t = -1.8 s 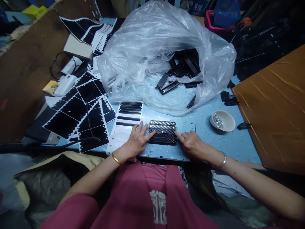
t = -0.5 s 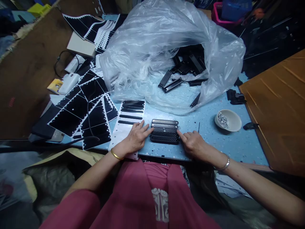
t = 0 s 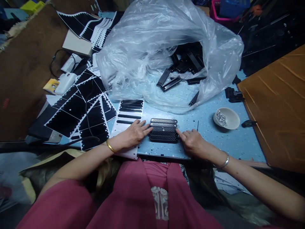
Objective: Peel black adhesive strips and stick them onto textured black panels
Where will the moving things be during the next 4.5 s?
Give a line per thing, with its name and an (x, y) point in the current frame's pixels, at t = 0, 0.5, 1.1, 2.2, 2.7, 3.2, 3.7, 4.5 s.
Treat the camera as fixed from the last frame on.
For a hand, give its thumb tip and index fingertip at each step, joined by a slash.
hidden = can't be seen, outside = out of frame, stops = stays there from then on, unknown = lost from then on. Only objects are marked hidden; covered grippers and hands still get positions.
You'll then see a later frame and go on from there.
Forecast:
right hand: (187, 140)/(176, 130) (186, 141)/(176, 130) (190, 136)/(177, 130) (188, 139)/(176, 130) (178, 132)/(174, 131) (175, 133)/(177, 130) (175, 128)/(177, 131) (177, 130)/(178, 135)

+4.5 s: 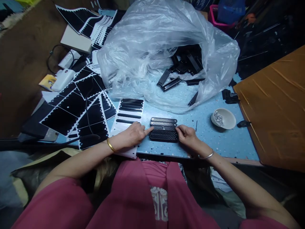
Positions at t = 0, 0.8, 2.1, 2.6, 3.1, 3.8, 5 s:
left hand: (140, 132)/(153, 128) (143, 132)/(153, 128) (151, 128)/(154, 128) (150, 128)/(153, 126) (153, 128)/(154, 129) (147, 131)/(155, 127) (141, 129)/(155, 129)

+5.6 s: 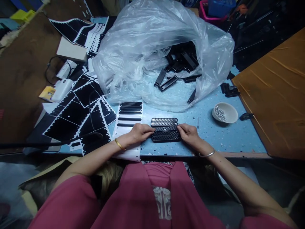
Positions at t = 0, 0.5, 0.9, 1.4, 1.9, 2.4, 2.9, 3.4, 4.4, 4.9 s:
left hand: (152, 132)/(156, 132) (151, 130)/(154, 131) (152, 130)/(153, 130) (152, 129)/(154, 130) (152, 129)/(154, 129) (144, 136)/(154, 130) (142, 135)/(153, 130) (161, 129)/(162, 129) (154, 139)/(160, 134) (154, 139)/(159, 133)
right hand: (178, 127)/(178, 133) (178, 127)/(178, 132) (178, 127)/(178, 132) (178, 128)/(178, 132) (178, 127)/(177, 132) (178, 127)/(177, 132) (178, 127)/(178, 132) (167, 130)/(165, 132) (171, 135)/(169, 136) (179, 142)/(171, 133)

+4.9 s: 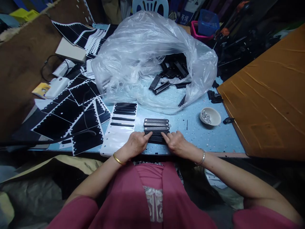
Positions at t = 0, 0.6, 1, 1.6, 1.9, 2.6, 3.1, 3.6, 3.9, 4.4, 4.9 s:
left hand: (146, 138)/(152, 133) (146, 138)/(152, 133) (147, 138)/(152, 133) (140, 141)/(146, 135) (146, 145)/(145, 133) (146, 139)/(148, 135) (144, 141)/(145, 136) (149, 144)/(151, 138) (149, 144)/(153, 137) (147, 146)/(153, 137) (147, 146)/(153, 137)
right hand: (170, 141)/(162, 133) (177, 140)/(167, 133) (176, 139)/(169, 134) (175, 140)/(167, 134) (175, 133)/(172, 132) (211, 117)/(208, 118) (210, 114)/(208, 115) (154, 138)/(156, 142) (154, 139)/(156, 142) (164, 146)/(155, 138) (177, 146)/(168, 138)

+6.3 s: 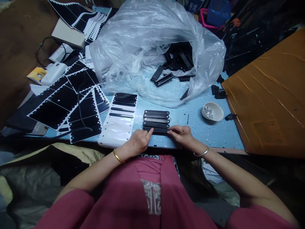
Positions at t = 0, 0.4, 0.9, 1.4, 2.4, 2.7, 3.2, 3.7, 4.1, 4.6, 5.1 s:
left hand: (146, 137)/(153, 129) (147, 137)/(153, 129) (146, 137)/(153, 129) (144, 137)/(152, 130) (144, 134)/(145, 131) (141, 132)/(145, 131) (142, 132)/(145, 133) (143, 132)/(145, 134) (145, 131)/(146, 133) (145, 131)/(146, 133) (143, 127)/(145, 128)
right hand: (168, 131)/(167, 130) (174, 138)/(165, 132) (176, 139)/(167, 132) (174, 139)/(166, 131) (174, 137)/(166, 132) (177, 138)/(167, 131) (173, 139)/(165, 131) (168, 133)/(166, 133) (166, 133)/(168, 132) (167, 130)/(169, 132) (166, 127)/(167, 130)

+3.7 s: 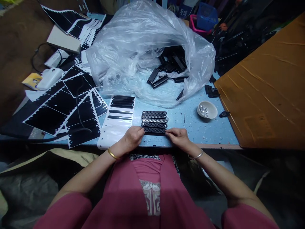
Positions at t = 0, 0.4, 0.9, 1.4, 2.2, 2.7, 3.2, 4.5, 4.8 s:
white backing sheet with black strips: (117, 121) (117, 121) (117, 121) (117, 121) (121, 127) (121, 142) (123, 144) (127, 149) (123, 130)
black adhesive strip: (119, 118) (119, 118) (119, 118) (119, 118) (119, 118) (119, 118) (126, 141) (140, 133) (175, 129)
left hand: (141, 132)/(144, 134) (144, 131)/(144, 134) (144, 131)/(144, 133) (142, 128)/(144, 128) (119, 161)/(119, 150) (114, 154)/(113, 151) (116, 150)/(116, 147) (114, 145)/(115, 145) (107, 124)/(109, 124)
right hand: (166, 133)/(164, 132) (164, 132)/(166, 131) (165, 129)/(167, 132) (164, 126)/(165, 129) (122, 149)/(118, 142) (127, 162)/(123, 156) (122, 147)/(118, 143) (138, 132)/(136, 129) (181, 124)/(177, 119)

